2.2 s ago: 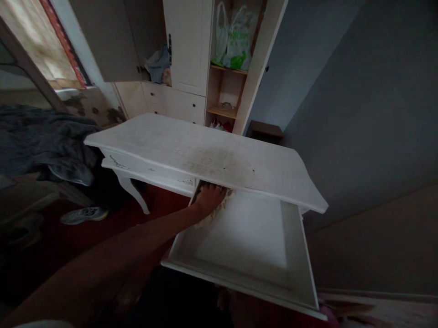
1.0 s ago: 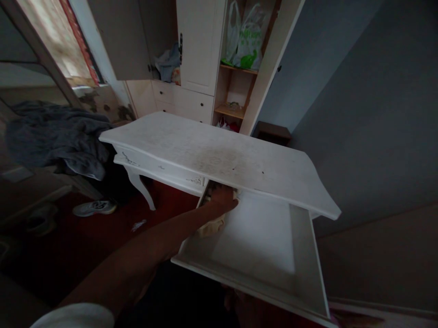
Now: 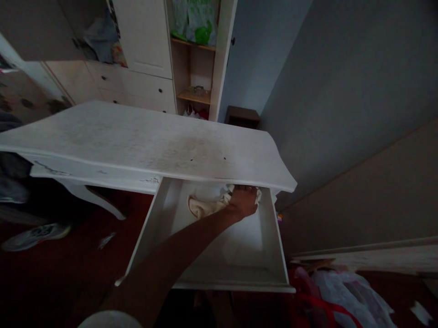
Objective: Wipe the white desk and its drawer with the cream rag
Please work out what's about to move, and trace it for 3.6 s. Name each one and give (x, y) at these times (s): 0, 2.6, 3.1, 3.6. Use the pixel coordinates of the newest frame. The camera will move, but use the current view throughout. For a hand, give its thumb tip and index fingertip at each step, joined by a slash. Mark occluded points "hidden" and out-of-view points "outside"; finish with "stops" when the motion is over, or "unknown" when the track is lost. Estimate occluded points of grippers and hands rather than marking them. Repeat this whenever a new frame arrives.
cream rag: (214, 204) (227, 235) (226, 220) (213, 239)
white desk drawer: (211, 237) (207, 228) stops
left hand: (257, 204)/(253, 191) (283, 238)/(285, 229) (258, 200)/(259, 193) (240, 198)/(238, 197)
right hand: (205, 275)/(203, 270) (197, 276)/(191, 283) (194, 278)/(193, 271) (196, 277)/(194, 273)

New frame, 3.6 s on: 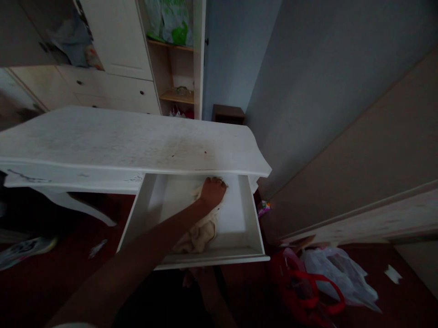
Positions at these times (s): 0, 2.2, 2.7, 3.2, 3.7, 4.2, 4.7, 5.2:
cream rag: (201, 228) (208, 217) (201, 221) (165, 235) (165, 228) (165, 227) (161, 244) (177, 239)
left hand: (223, 188)/(222, 188) (232, 228)/(238, 224) (229, 246)/(239, 248) (178, 215)/(185, 208) (172, 188)/(173, 181) (174, 189)/(174, 178) (175, 231)/(172, 219) (185, 234)/(193, 217)
right hand: (185, 263)/(184, 261) (192, 261)/(184, 269) stops

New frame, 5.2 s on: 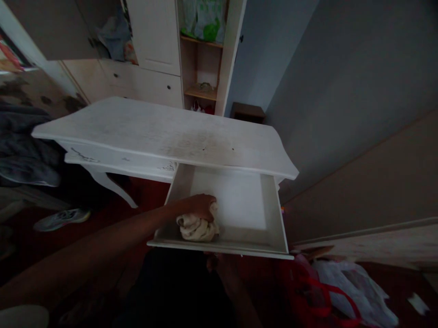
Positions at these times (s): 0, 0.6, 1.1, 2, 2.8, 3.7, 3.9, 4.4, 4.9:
cream rag: (199, 226) (258, 235) (249, 176) (204, 136) stops
white desk drawer: (224, 210) (219, 211) (219, 216) (221, 209) (221, 207) (227, 192) (225, 186) (224, 178) (224, 175)
left hand: (210, 222)/(216, 208) (266, 223)/(266, 208) (251, 168)/(256, 149) unknown
right hand: (216, 249)/(206, 254) (216, 251)/(208, 259) (209, 247)/(205, 248) (219, 252)/(210, 260) (229, 254)/(216, 256) (233, 209)/(222, 216) (230, 195)/(220, 202) (229, 171)/(220, 179) (229, 176)/(231, 182)

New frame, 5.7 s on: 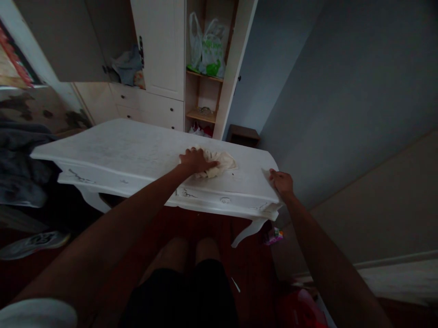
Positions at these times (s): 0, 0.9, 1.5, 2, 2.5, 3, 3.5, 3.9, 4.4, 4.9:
cream rag: (214, 163) (197, 209) (197, 203) (224, 216) (243, 216) (261, 216) (256, 216) (244, 218) (221, 223) (196, 205)
left hand: (216, 163)/(201, 155) (188, 214)/(184, 200) (209, 207)/(205, 194) (226, 211)/(218, 200) unknown

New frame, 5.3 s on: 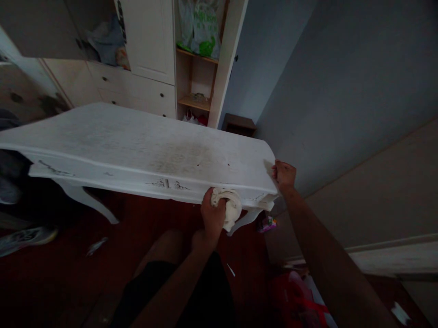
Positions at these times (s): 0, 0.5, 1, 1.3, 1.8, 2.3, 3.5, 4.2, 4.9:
cream rag: (227, 206) (257, 210) (251, 206) (232, 210) (186, 199) (172, 193) (209, 154) stops
left hand: (218, 198)/(214, 188) (250, 205)/(246, 193) (263, 212)/(268, 203) (236, 214)/(240, 204) (179, 192)/(176, 183) (163, 184)/(154, 173) (154, 141)/(157, 143) (150, 138)/(154, 149) (147, 138)/(151, 149)

